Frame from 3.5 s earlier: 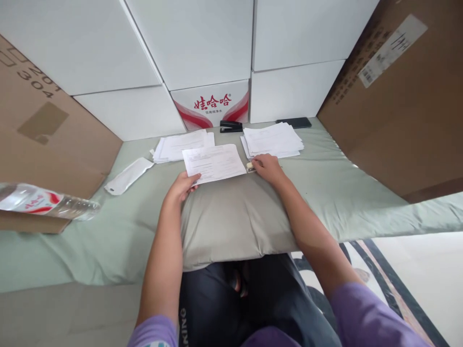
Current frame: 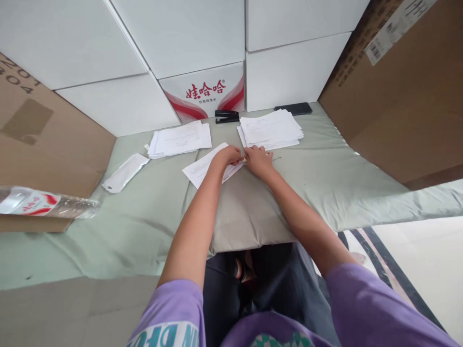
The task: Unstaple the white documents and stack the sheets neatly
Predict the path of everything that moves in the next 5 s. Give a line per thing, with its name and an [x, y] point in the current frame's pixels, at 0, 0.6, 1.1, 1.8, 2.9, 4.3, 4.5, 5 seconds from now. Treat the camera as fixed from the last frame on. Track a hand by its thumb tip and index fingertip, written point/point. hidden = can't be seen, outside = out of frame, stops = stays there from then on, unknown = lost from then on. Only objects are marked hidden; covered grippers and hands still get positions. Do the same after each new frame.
white printed document: [208, 168] [211, 168] [213, 171] [219, 144] [187, 184] [272, 126] stops
left hand: [242, 162]/[240, 160] [243, 165]/[239, 162] [246, 164]/[244, 160] [202, 141]/[209, 143] [201, 146]/[197, 135] [212, 146]/[215, 147] [213, 146]/[215, 147] [209, 148]/[212, 149]
right hand: [248, 155]/[245, 157] [255, 149]/[253, 150] [256, 148]/[255, 150] [248, 149]/[247, 151] [222, 182]/[225, 182] [291, 128]/[294, 135] [289, 127]/[293, 134] [282, 130]/[289, 132]

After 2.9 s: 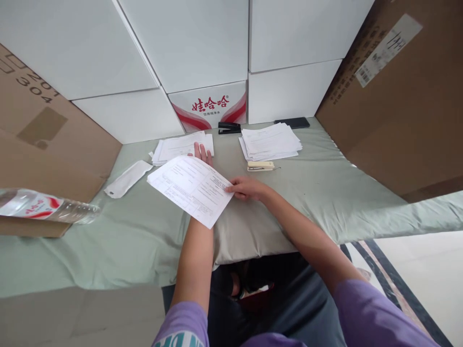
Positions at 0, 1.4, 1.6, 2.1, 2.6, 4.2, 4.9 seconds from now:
white printed document: [192, 189] [272, 137] [271, 138] [269, 138] [267, 138] [262, 141] [262, 141]
white printed document: [181, 147] [181, 147] [181, 147] [181, 147] [181, 147] [228, 159] [245, 148]
left hand: [204, 155]/[200, 144] [215, 155]/[217, 156] [215, 155]/[217, 156] [211, 156]/[214, 158] [208, 164]/[207, 154] [231, 153]/[225, 160] [211, 163]/[211, 154]
right hand: [223, 189]/[226, 190] [290, 139]/[293, 146] [288, 139]/[292, 145] [281, 141]/[288, 143] [284, 140]/[290, 137] [226, 177]/[235, 154] [250, 158]/[252, 150]

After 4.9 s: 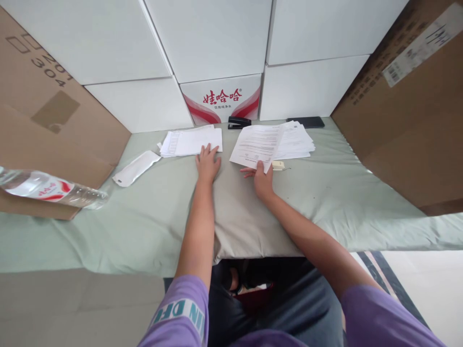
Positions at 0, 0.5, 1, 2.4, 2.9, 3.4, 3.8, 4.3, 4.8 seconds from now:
white printed document: [255, 146] [254, 149] [246, 146] [234, 175] [233, 175] [234, 175] [236, 179] [239, 183] [240, 187]
cream stapler: [276, 166] [276, 166] [276, 166] [265, 165] stops
left hand: [219, 159]/[219, 149] [215, 151]/[213, 145] [211, 142]/[217, 145] [213, 167]/[205, 171] stops
right hand: [260, 157]/[262, 149] [259, 157]/[257, 151] [257, 157]/[253, 158] [267, 157]/[266, 162] stops

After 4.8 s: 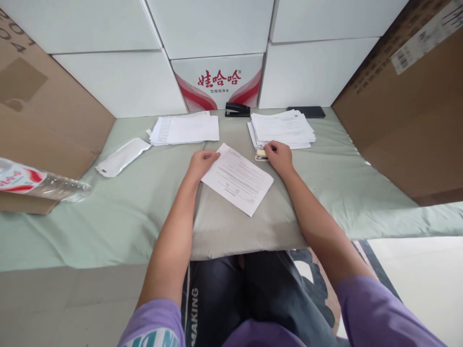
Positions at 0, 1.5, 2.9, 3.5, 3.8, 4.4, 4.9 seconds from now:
white printed document: [237, 178] [230, 171] [230, 169] [229, 171] stops
left hand: [220, 154]/[219, 159] [212, 151]/[214, 150] [209, 144]/[207, 151] [207, 147]/[205, 151] [210, 153]/[207, 150] stops

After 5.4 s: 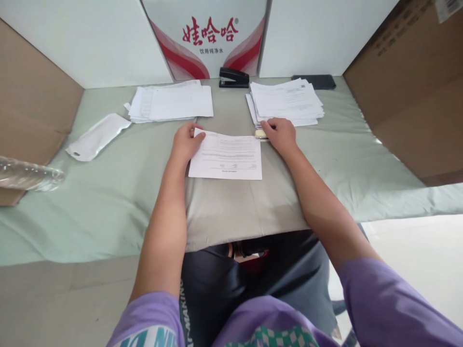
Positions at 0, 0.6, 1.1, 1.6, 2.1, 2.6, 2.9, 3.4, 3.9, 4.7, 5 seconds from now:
white printed document: [226, 156] [221, 158] [215, 164] [213, 165] [213, 168] [215, 175] [216, 175] [220, 177] [221, 178] [220, 176] [210, 164]
cream stapler: [265, 134] [262, 135] [251, 140] [246, 142] hidden hidden hidden hidden [254, 143] [271, 137] [283, 130]
left hand: [203, 136]/[202, 131] [240, 143]/[243, 131] [247, 141]/[246, 140] [247, 147]/[246, 136] [247, 150]/[247, 141] [248, 152]/[245, 147] [248, 151]/[246, 145] [251, 153]/[245, 146] [252, 157]/[250, 143] [243, 147]/[249, 145] [203, 121]/[203, 117]
right hand: [262, 119]/[268, 134] [257, 124]/[259, 135] [246, 130]/[248, 138] [248, 135]/[250, 144] [242, 130]/[242, 142] [245, 127]/[248, 145] [245, 126]/[248, 144] [243, 128]/[247, 146] [256, 121]/[256, 140] [279, 106]/[271, 125] [239, 144]/[237, 143]

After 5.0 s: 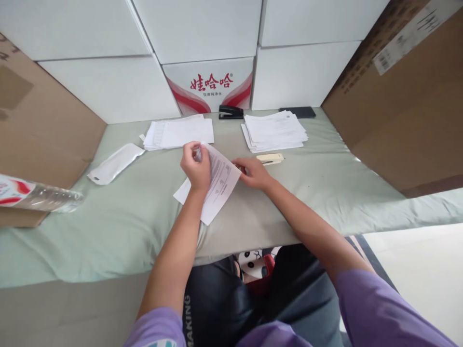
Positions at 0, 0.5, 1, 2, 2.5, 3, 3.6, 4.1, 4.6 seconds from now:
white printed document: [212, 183] [241, 132] [275, 124] [275, 128] [274, 127] [273, 128] [296, 120] [307, 109] [283, 123]
left hand: [206, 148]/[206, 145] [192, 146]/[188, 142] [201, 150]/[201, 148] [202, 152]/[203, 150] [203, 152]/[205, 151] [204, 152]/[206, 151] [205, 152]/[206, 151] [214, 152]/[216, 150] [248, 139]/[250, 130]
right hand: [236, 166]/[235, 164] [264, 136]/[265, 148] [285, 132]/[289, 127] [301, 131]/[304, 127] [291, 137]/[303, 133] [287, 138]/[302, 135] [322, 128]/[319, 125] [320, 126]/[320, 128] [307, 128]/[311, 123]

